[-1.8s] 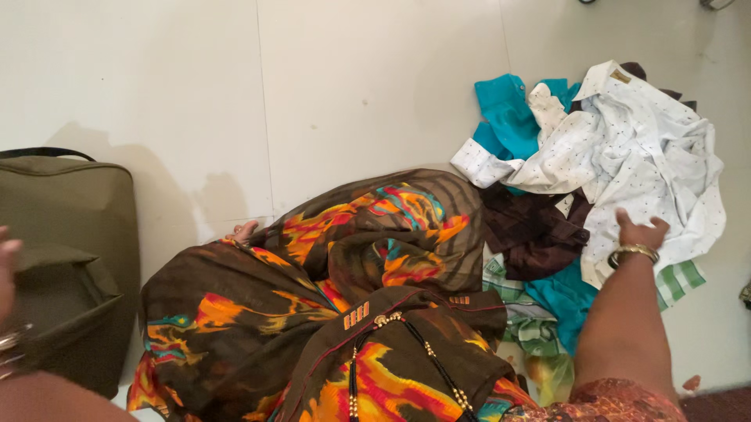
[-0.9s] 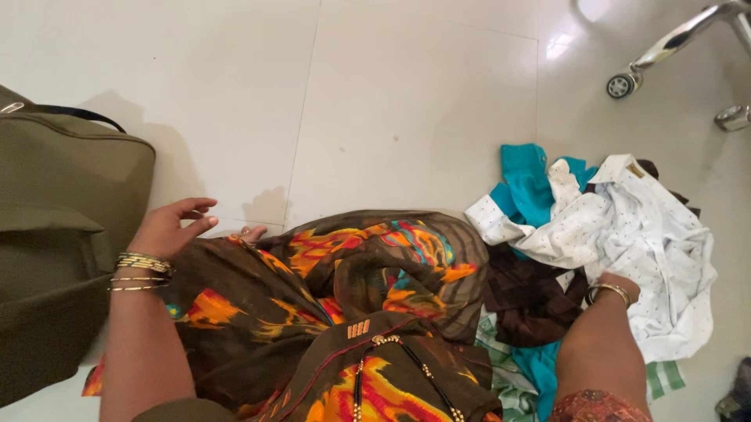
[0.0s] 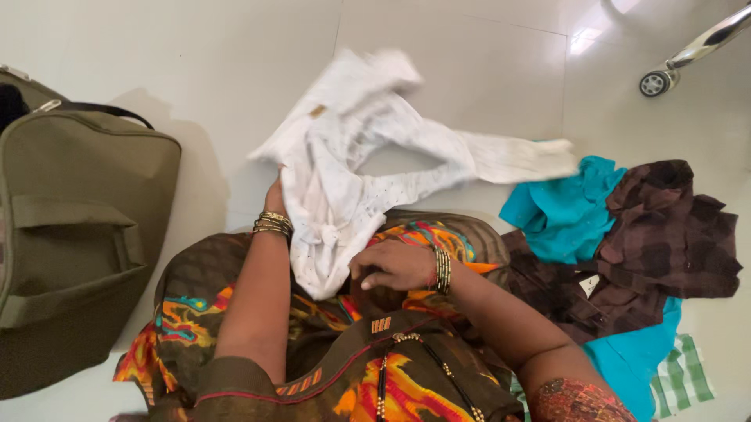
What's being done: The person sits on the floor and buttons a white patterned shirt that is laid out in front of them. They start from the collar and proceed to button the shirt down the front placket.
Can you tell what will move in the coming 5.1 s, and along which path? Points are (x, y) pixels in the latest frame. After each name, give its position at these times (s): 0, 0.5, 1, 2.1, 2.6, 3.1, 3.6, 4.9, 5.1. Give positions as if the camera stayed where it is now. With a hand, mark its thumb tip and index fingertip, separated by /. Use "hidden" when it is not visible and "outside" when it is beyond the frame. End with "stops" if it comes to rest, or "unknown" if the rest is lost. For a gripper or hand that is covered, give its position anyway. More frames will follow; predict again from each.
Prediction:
white patterned shirt: (346, 170) (337, 155) (363, 153) (390, 192) (356, 183) (341, 141) (357, 117) (359, 127) (357, 127)
left hand: (281, 163)/(303, 165) (288, 171)/(289, 168) (368, 220)/(361, 218) (386, 211)/(400, 205) (285, 92)/(294, 86) (179, 20)/(188, 16) unknown
right hand: (364, 287)/(358, 275) (381, 219)/(378, 210) (367, 197)/(366, 182) (399, 201)/(367, 174) (409, 140)/(399, 105) (453, 90)/(448, 67) (399, 10)/outside (399, 159)/(415, 140) (399, 160)/(412, 142)

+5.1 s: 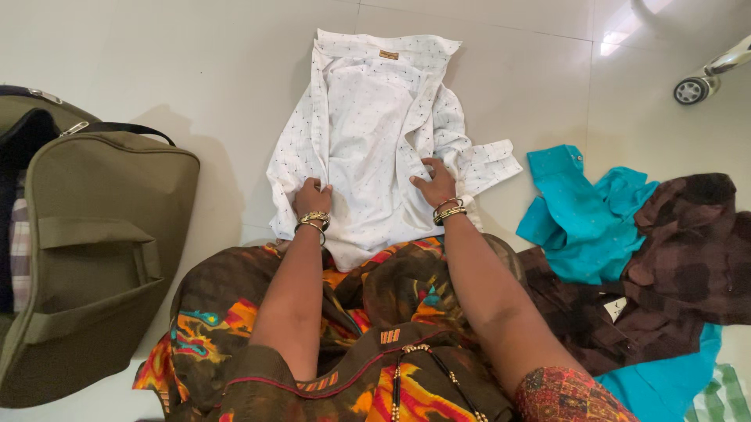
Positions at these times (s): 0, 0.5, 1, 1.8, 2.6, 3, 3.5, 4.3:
white patterned shirt: (370, 147) (376, 153) (381, 163) (386, 155) (381, 163) (378, 181) (363, 178) (359, 178)
left hand: (329, 187)/(320, 185) (341, 192)/(336, 190) (360, 212)/(346, 187) (374, 216)/(353, 193) (374, 238)/(352, 212) (349, 195)/(342, 206) (302, 157)/(283, 140) (288, 153)/(278, 153)
right hand: (413, 179)/(425, 161) (417, 180)/(420, 172) (396, 197)/(401, 176) (390, 172)/(419, 139) (370, 175)/(381, 138) (371, 182)/(387, 164) (336, 165)/(338, 132) (377, 122)/(378, 109)

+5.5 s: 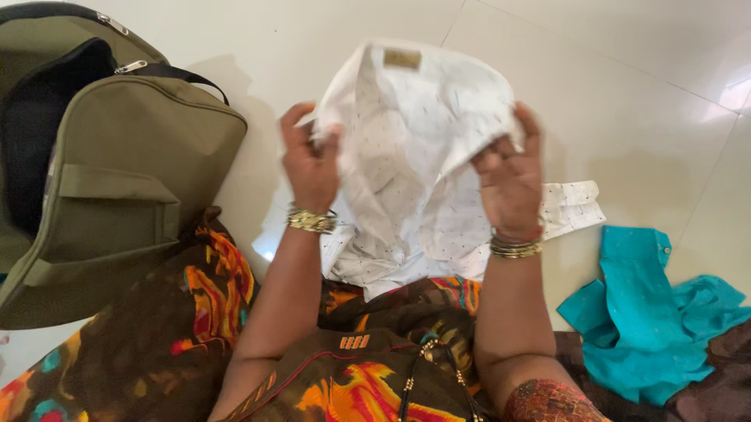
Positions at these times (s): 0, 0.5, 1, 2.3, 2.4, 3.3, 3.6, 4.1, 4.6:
white patterned shirt: (413, 170) (407, 173) (404, 175) (412, 194) (412, 195) (415, 200) stops
left hand: (335, 133)/(309, 116) (391, 200)/(375, 186) (387, 184)/(379, 183) (388, 204)/(377, 191) (386, 202)/(370, 186) (385, 216)/(379, 209) (359, 188)/(352, 183) (387, 174)/(382, 177) (389, 174)/(388, 172)
right hand: (485, 160)/(507, 119) (407, 195)/(416, 171) (407, 193)/(415, 170) (420, 199)/(420, 198) (422, 207)/(422, 206) (422, 170)/(423, 165) (419, 172)/(420, 165) (403, 173)/(405, 167) (400, 175)/(400, 169)

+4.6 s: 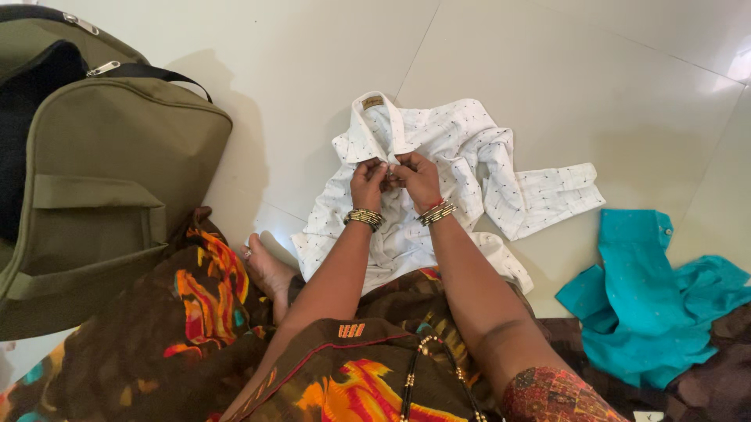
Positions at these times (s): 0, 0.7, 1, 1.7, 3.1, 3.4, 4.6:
left hand: (383, 165)/(382, 163) (391, 159)/(386, 160) (396, 162)/(393, 163) (395, 161)/(396, 165) (399, 173)/(402, 174) (400, 173)/(404, 177) (395, 168)/(400, 180)
right hand: (394, 166)/(394, 160) (407, 154)/(409, 150) (406, 159)/(409, 153) (408, 164)/(407, 159) (405, 172)/(407, 170) stops

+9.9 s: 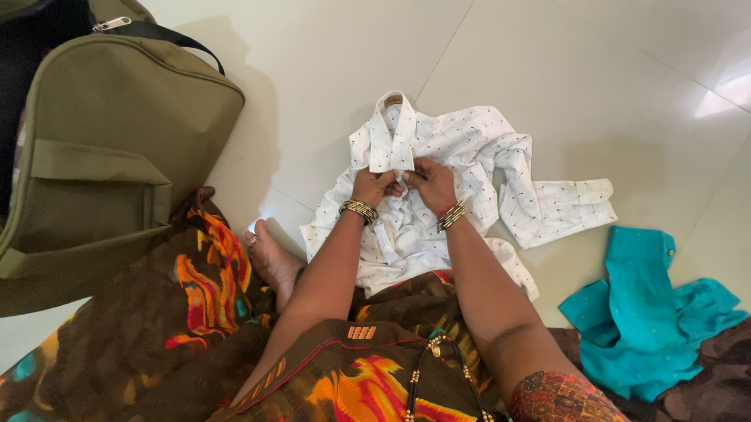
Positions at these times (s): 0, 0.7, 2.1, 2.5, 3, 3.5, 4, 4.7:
white patterned shirt: (417, 197) (417, 197) (412, 164) (414, 170) (416, 171) (425, 179) stops
left hand: (395, 171)/(397, 171) (394, 174)/(396, 173) (386, 186)/(380, 175) (381, 180)/(375, 176) (382, 183)/(377, 178) (389, 192)/(385, 190) (401, 193)/(397, 192) (400, 181)/(396, 180)
right hand: (407, 177)/(405, 166) (406, 181)/(406, 173) (409, 202)/(417, 170) (421, 196)/(422, 182) (417, 229)/(419, 195) (455, 209)/(447, 203) (407, 187)/(409, 170) (408, 186)/(419, 168)

